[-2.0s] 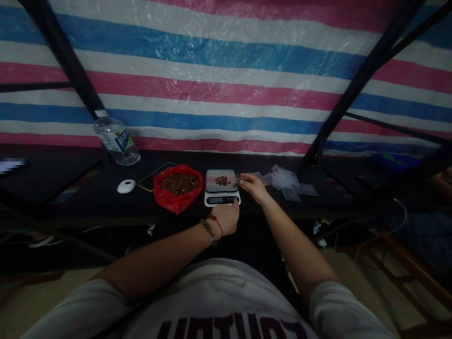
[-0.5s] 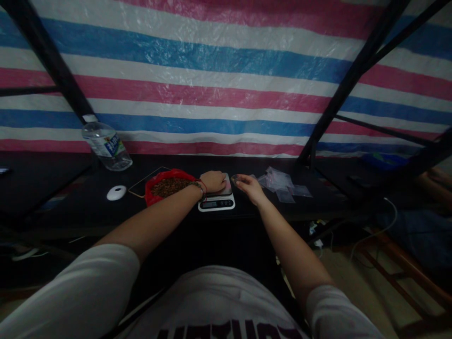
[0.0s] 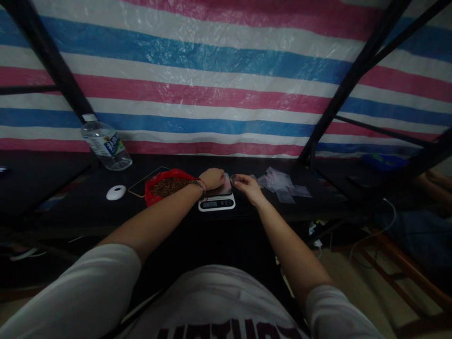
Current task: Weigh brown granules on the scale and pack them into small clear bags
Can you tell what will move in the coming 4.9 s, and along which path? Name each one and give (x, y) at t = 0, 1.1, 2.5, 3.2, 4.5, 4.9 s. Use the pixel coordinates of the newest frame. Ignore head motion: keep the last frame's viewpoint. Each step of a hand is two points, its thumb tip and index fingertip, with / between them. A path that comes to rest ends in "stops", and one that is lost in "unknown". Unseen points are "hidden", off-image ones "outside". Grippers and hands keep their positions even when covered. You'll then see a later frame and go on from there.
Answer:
small clear plastic cup: (233, 179) (206, 175) (207, 175) (209, 175) (218, 174) (226, 171)
small portion of brown granules: hidden (199, 166) (205, 172) (209, 175) (218, 174) (226, 171)
left hand: (224, 177)/(222, 179) (196, 153)/(196, 161) (201, 156)/(202, 162) (207, 157)/(207, 161) (205, 167)/(207, 165) (225, 216)/(229, 213)
right hand: (234, 183)/(234, 176) (203, 177)/(204, 171) (200, 180)/(202, 174) (201, 180)/(204, 173) (213, 177)/(216, 170) (219, 175)/(222, 168)

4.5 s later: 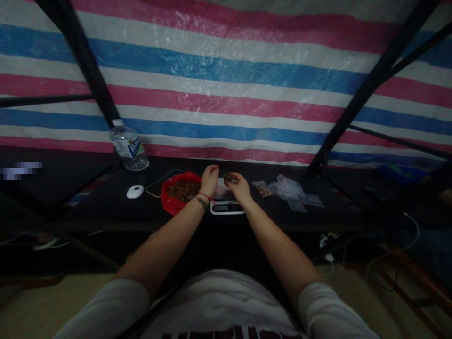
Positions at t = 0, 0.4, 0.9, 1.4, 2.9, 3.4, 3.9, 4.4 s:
small clear plastic cup: (230, 178) (238, 176) (240, 180) (235, 184) (229, 188) stops
small clear zip bag: hidden hidden hidden hidden hidden hidden (295, 201) (288, 193)
small portion of brown granules: (230, 178) (238, 176) (240, 180) (235, 185) (229, 189) stops
left hand: (218, 171)/(221, 169) (237, 220)/(240, 217) (234, 225)/(240, 227) (235, 180)/(238, 179) (184, 189)/(190, 186) (194, 197)/(195, 193) (188, 190)/(192, 190) (196, 186)/(199, 185)
right hand: (225, 181)/(228, 174) (231, 179)/(235, 172) (234, 183)/(238, 175) (231, 190)/(233, 180) unknown

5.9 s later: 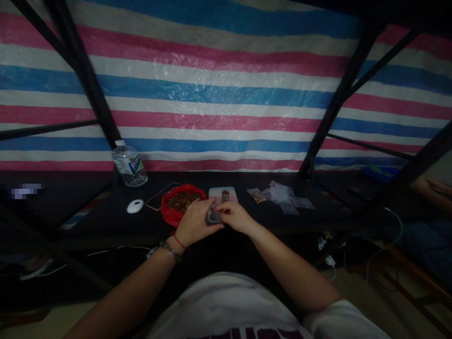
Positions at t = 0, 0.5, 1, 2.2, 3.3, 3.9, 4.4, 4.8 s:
small clear plastic cup: (225, 196) (225, 196) (226, 195) (221, 204) (194, 199) (190, 202) (189, 196) (191, 200)
small clear zip bag: (214, 215) (211, 219) (199, 202) (211, 206) (176, 202) (177, 200) (168, 194) (175, 201)
left hand: (222, 227)/(218, 201) (218, 225)/(219, 209) (206, 209)/(198, 193) (216, 216)/(212, 201) (179, 208)/(176, 201) (183, 203)/(179, 201) (178, 194)/(171, 191) (180, 206)/(180, 199)
right hand: (219, 216)/(212, 216) (213, 219)/(212, 221) (224, 199)/(226, 191) (216, 210)/(211, 195) (199, 200)/(193, 198) (190, 207)/(186, 206) (189, 200)/(187, 190) (194, 204)/(187, 199)

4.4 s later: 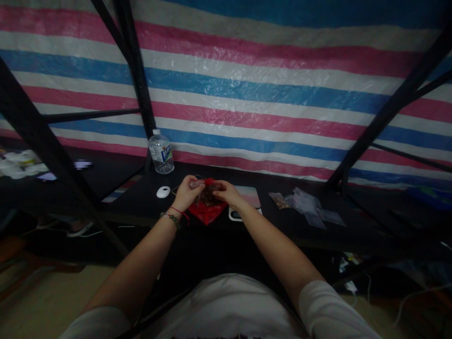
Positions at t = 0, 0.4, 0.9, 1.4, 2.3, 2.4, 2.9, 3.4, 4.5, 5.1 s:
small clear plastic cup: (213, 189) (214, 194) (212, 199) (214, 197) (210, 196) (210, 196) (211, 195) (213, 190) (226, 189) (250, 194)
small clear zip bag: (196, 185) (201, 193) (203, 198) (202, 191) (199, 195) (200, 195) (201, 192) (192, 184) (197, 184) (212, 191)
left hand: (204, 186)/(198, 182) (205, 198)/(205, 191) (207, 205)/(207, 201) (209, 194)/(207, 189) (203, 199)/(204, 192) (203, 198)/(205, 192) (207, 196)/(207, 187) (200, 186)/(197, 179) (206, 186)/(199, 175) (220, 194)/(214, 179)
right hand: (213, 193)/(212, 184) (217, 199)/(211, 192) (215, 204)/(207, 200) (213, 203)/(209, 196) (210, 200)/(208, 200) (209, 201)/(207, 199) (208, 201)/(206, 196) (209, 196)/(211, 188) (223, 194)/(223, 185) (247, 196)/(250, 185)

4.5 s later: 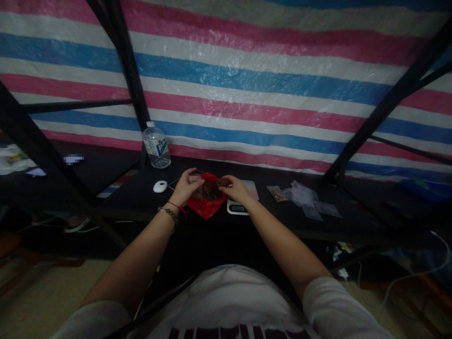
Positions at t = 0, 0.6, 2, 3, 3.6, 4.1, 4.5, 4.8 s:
small clear plastic cup: (225, 183) (248, 187) hidden hidden hidden (246, 188) stops
small clear zip bag: (195, 178) (210, 185) (239, 194) (243, 194) (219, 191) (188, 177) (191, 181) (194, 181)
left hand: (204, 180)/(197, 169) (219, 188)/(213, 173) (231, 203)/(228, 175) (233, 198)/(232, 183) (228, 197)/(227, 188) (198, 180)/(190, 176) (202, 185)/(195, 179) (203, 187)/(198, 180)
right hand: (221, 188)/(221, 179) (246, 189)/(249, 178) (253, 201)/(244, 199) (247, 205)/(242, 190) (236, 186)/(233, 186) (207, 192)/(200, 190) (208, 191)/(205, 192) (212, 186)/(207, 186)

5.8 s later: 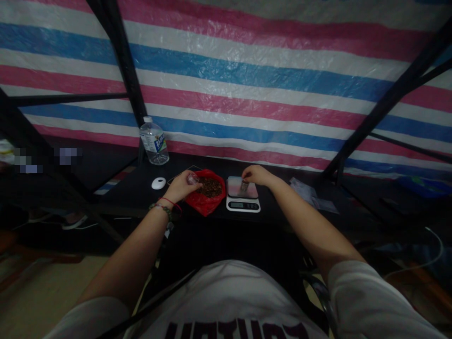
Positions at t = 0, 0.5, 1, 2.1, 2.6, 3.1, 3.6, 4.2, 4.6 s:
right hand: (246, 180)/(242, 180) (249, 179)/(243, 179) (256, 179)/(252, 178) (256, 179)/(252, 175) (227, 176)/(222, 173) (251, 168)/(249, 168) (245, 179)/(246, 180) (217, 178)/(215, 176) (249, 162)/(246, 163)

